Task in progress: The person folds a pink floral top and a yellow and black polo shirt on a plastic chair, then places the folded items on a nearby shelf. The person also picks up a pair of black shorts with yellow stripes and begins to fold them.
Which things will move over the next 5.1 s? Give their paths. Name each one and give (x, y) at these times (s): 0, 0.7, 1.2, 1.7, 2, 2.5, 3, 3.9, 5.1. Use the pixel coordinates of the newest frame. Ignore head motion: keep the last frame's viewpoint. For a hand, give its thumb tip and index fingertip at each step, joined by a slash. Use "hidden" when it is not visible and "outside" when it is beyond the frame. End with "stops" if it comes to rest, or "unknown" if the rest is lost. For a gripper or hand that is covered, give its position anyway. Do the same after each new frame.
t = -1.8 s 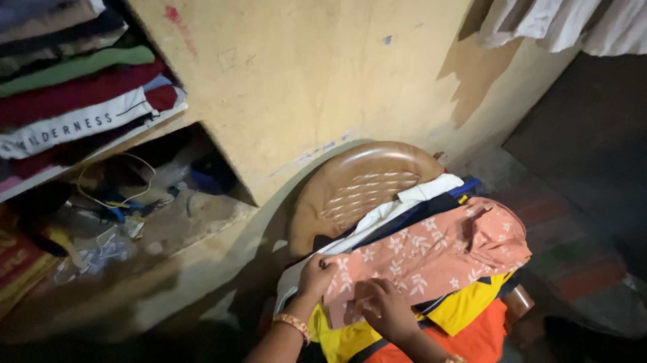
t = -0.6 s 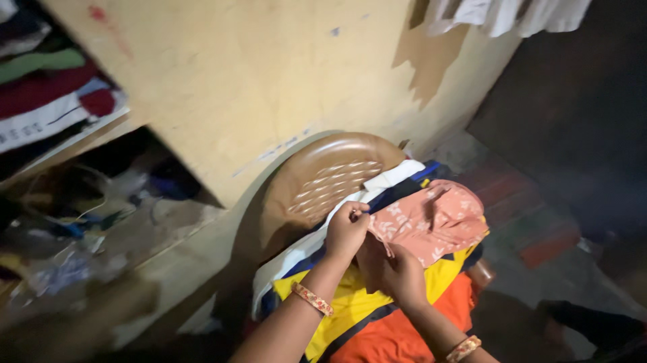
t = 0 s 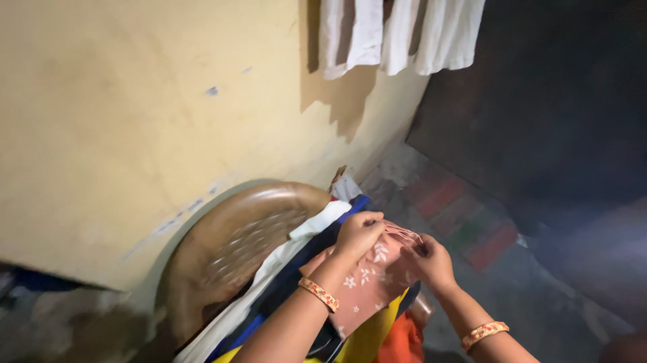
pink floral top: (366, 277) (365, 269) (397, 250) (408, 246) (383, 262) (337, 280) (333, 289) (340, 290) (340, 287)
left hand: (382, 223)/(382, 217) (334, 269)/(315, 261) (363, 252)/(356, 235) (361, 264)/(350, 255) (326, 275)/(347, 262) (302, 321)/(301, 310) (280, 284)/(268, 271) (291, 300)/(287, 278) (284, 281)/(281, 289)
right hand: (405, 250)/(410, 246) (392, 265)/(397, 243) (372, 271)/(374, 250) (426, 224)/(407, 216) (413, 219)/(392, 213) (374, 237)/(370, 233) (367, 257)/(373, 243) (315, 279)/(309, 267) (297, 300)/(290, 278)

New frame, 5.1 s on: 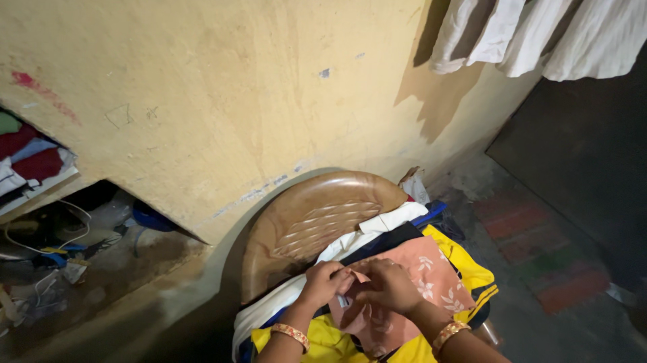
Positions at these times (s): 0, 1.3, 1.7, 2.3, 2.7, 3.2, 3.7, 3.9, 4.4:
pink floral top: (406, 292) (399, 281) (394, 283) (389, 282) (387, 278) (398, 271) (409, 266) (410, 264) (395, 282)
folded black garment with white piping: (389, 241) (389, 241) (389, 241) (389, 241) (389, 241) (395, 330) (398, 325) (408, 319) (402, 336)
left hand: (348, 270)/(343, 278) (383, 290)/(369, 267) (385, 295)/(364, 264) (357, 293)/(338, 305) (350, 299)/(350, 300) (361, 284)/(363, 283) (387, 281)/(386, 278) (389, 287)/(387, 277) (369, 299)/(370, 285)
right hand: (363, 294)/(358, 271) (426, 250)/(429, 238) (421, 259)/(433, 264) (412, 249)/(426, 241) (430, 244)/(442, 237) (427, 276)/(421, 280) (409, 285)/(394, 293) (427, 283)/(410, 289) (443, 298)/(420, 282)

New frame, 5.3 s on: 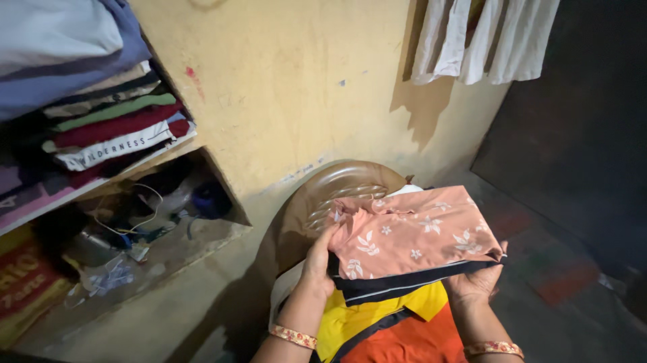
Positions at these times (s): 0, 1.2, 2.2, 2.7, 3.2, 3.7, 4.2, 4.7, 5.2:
pink floral top: (414, 234) (377, 203) (156, 194) (50, 214) outside outside outside outside outside
folded black garment with white piping: (404, 283) (360, 279) (95, 270) outside (30, 315) outside outside outside outside
left hand: (336, 225)/(350, 222) (286, 190)/(295, 182) (60, 152)/(81, 129) outside outside outside outside outside outside
right hand: (504, 238)/(468, 212) (497, 202)/(451, 194) (223, 205)/(219, 201) (61, 234)/(61, 227) outside outside outside outside outside

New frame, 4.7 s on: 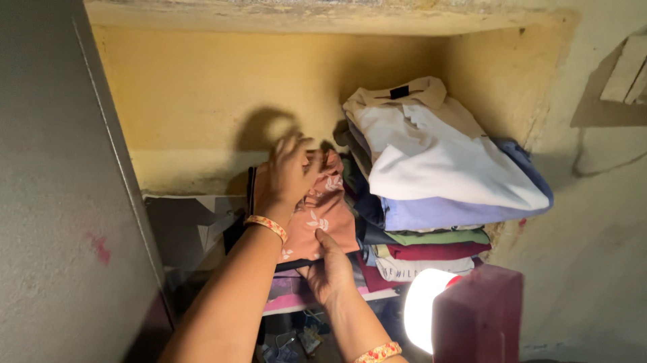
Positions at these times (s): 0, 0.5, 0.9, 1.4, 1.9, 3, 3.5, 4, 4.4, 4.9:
folded black garment with white piping: (291, 264) (301, 264) (308, 260) (310, 258) (295, 241) stops
left hand: (320, 150)/(312, 137) (325, 175)/(321, 169) (323, 176)/(322, 167) (323, 201)/(302, 183) (313, 206)/(301, 193) (302, 211)/(289, 195) (308, 249)/(291, 225) (383, 254)/(355, 232) (471, 285)/(439, 254) outside/(601, 308)
right hand: (319, 231)/(308, 232) (337, 231)/(310, 228) (351, 235)/(315, 230) (350, 236)/(320, 231) (327, 220)/(337, 201) (324, 250)/(331, 221) (346, 297)/(348, 273) (406, 297)/(406, 266) (473, 313)/(471, 279) (602, 352)/(592, 314)

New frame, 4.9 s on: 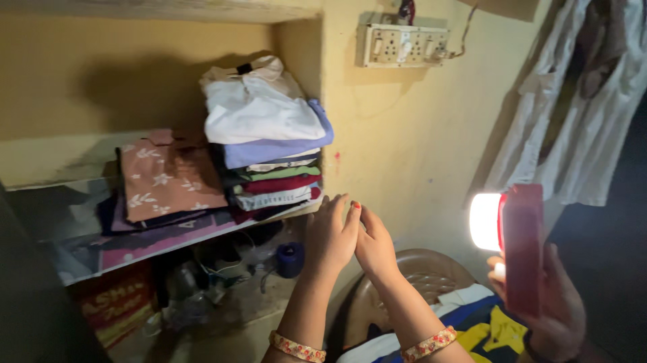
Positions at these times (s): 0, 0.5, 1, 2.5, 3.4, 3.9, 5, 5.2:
yellow and black polo shirt: (490, 338) (490, 338) (490, 338) (498, 358) outside (503, 354) (518, 303) (497, 300)
left hand: (358, 205)/(346, 194) (409, 218)/(399, 214) (454, 237)/(448, 236) (466, 361)/(461, 351) outside (498, 347)/(505, 361) (500, 289)/(481, 269) (508, 284)/(501, 290)
right hand: (350, 220)/(351, 204) (401, 227)/(402, 215) (448, 245)/(451, 235) outside outside outside/(524, 361) (559, 300)/(540, 291) (550, 281)/(518, 275)

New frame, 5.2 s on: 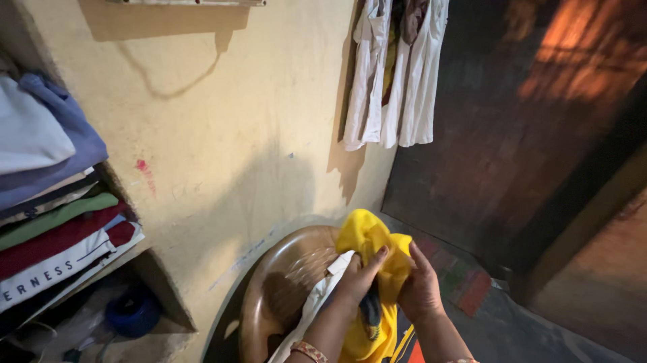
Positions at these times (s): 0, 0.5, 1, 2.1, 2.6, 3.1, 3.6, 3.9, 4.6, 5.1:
yellow and black polo shirt: (376, 282) (367, 277) (374, 305) (373, 352) (390, 358) (390, 358) outside outside outside (362, 362)
left hand: (380, 257)/(374, 260) (356, 223)/(361, 211) (380, 275)/(380, 267) (358, 293)/(359, 285) (371, 318)/(371, 311) (383, 330)/(386, 329) (375, 316)/(376, 318) (365, 320)/(357, 318) (377, 310)/(370, 310) (354, 287)/(349, 287)
right hand: (414, 246)/(386, 246) (368, 270)/(371, 268) (412, 263)/(387, 263) (414, 286)/(411, 295) (416, 285)/(409, 291) (429, 294)/(419, 294) (375, 341)/(384, 318) (370, 339)/(376, 320) (381, 325)/(386, 322) (372, 326)/(387, 316)

